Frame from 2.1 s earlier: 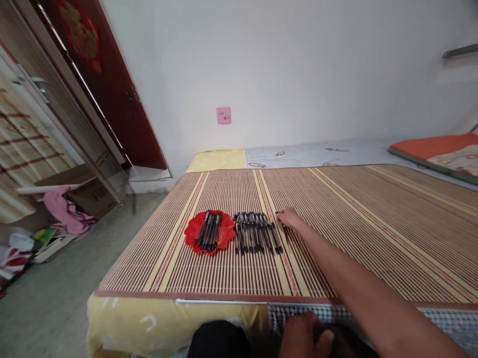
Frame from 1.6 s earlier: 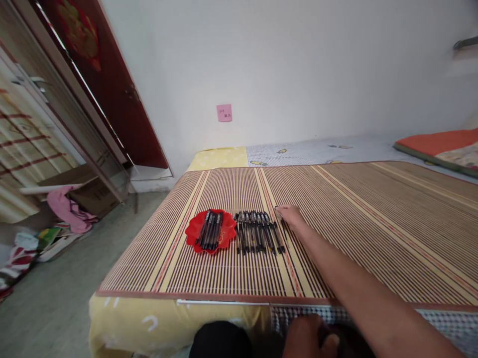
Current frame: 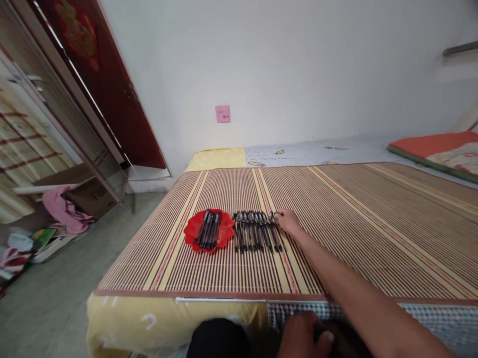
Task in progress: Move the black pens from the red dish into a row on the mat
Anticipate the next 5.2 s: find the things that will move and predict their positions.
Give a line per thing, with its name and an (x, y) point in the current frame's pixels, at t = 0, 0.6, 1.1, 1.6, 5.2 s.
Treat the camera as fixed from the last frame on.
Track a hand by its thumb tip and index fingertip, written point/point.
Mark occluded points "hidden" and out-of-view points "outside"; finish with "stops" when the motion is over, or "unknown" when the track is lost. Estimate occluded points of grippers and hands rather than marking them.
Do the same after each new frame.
right hand: (275, 215)/(271, 218) (274, 216)/(269, 216) (276, 221)/(271, 223) (277, 222)/(272, 222) outside

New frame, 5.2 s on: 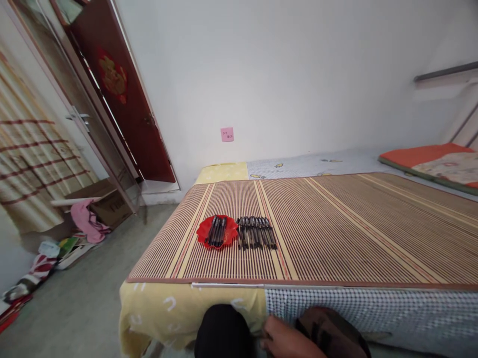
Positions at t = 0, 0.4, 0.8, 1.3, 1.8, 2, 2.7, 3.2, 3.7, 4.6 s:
black pen: hidden hidden hidden hidden hidden hidden (214, 222) (247, 256) (264, 285) (263, 295)
right hand: (263, 344)/(262, 342) (255, 336)/(251, 332) unknown

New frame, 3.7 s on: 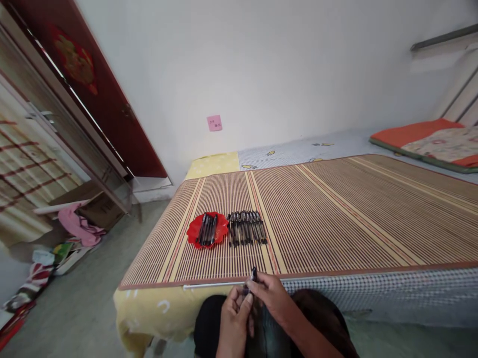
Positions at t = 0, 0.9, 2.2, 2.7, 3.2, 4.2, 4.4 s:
black pen: (252, 286) (252, 296) (254, 309) (258, 313) (248, 312) (250, 303) (252, 302)
left hand: (253, 293)/(253, 298) (256, 300)/(250, 303) (254, 299)/(260, 310) (257, 307)/(260, 324) (259, 303)/(261, 315) (251, 305)/(250, 296) (254, 301)/(257, 293)
right hand: (246, 281)/(250, 290) (250, 285)/(254, 292) (254, 287)/(252, 294) (259, 278)/(259, 291) (281, 257)/(278, 267) (253, 288)/(257, 299) (252, 289)/(256, 298)

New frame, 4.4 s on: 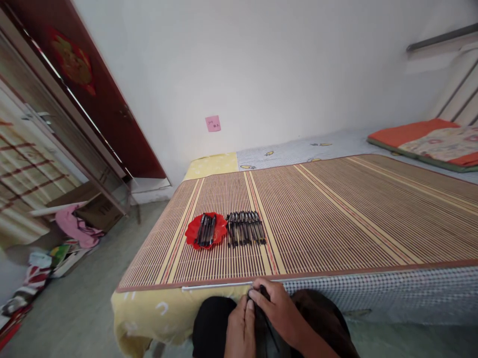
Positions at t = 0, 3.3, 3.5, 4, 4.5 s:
black pen: (250, 303) (267, 233) stops
right hand: (251, 289)/(255, 299) (265, 218)/(265, 221) (267, 222)/(267, 226) (271, 218)/(269, 218) (268, 218)/(267, 217)

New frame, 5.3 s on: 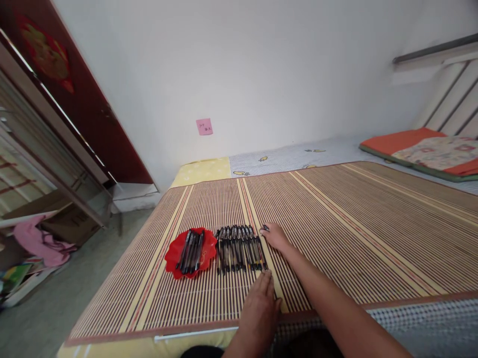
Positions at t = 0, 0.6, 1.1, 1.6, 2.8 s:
left hand: (277, 298)/(274, 275) (280, 298)/(277, 284) stops

